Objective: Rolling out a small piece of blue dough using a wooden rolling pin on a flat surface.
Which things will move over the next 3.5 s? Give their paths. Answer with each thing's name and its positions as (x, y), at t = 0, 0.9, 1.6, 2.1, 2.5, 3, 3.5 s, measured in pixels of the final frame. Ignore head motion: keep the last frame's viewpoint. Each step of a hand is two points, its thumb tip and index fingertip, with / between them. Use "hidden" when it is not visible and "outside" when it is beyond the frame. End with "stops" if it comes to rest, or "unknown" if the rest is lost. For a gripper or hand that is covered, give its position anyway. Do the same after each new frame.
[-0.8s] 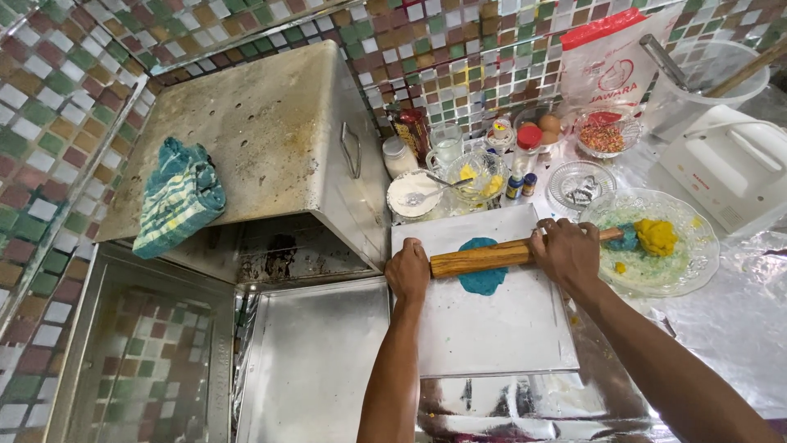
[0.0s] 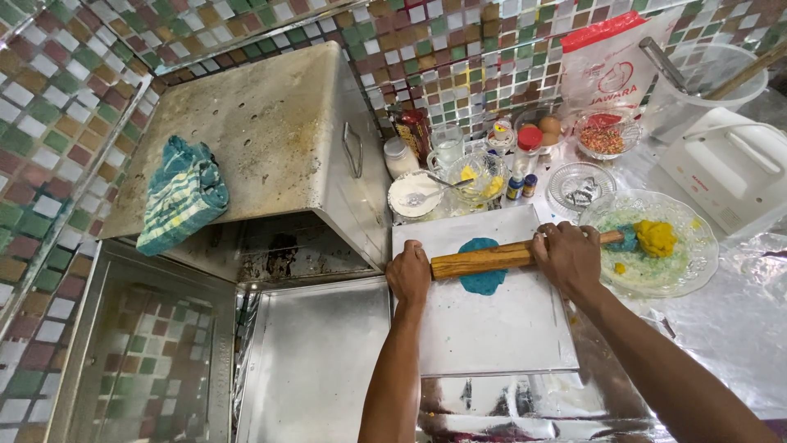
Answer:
left hand: (416, 249)/(418, 249) (416, 247)/(418, 249) (416, 246)/(419, 249) (416, 250)/(418, 251) (419, 259)/(420, 256) (420, 248)/(422, 245) (418, 233)/(419, 231)
right hand: (536, 235)/(541, 231) (537, 232)/(541, 232) (535, 229)/(540, 229) (538, 236)/(540, 231) (541, 251)/(542, 239) (534, 235)/(540, 219) (525, 213)/(528, 203)

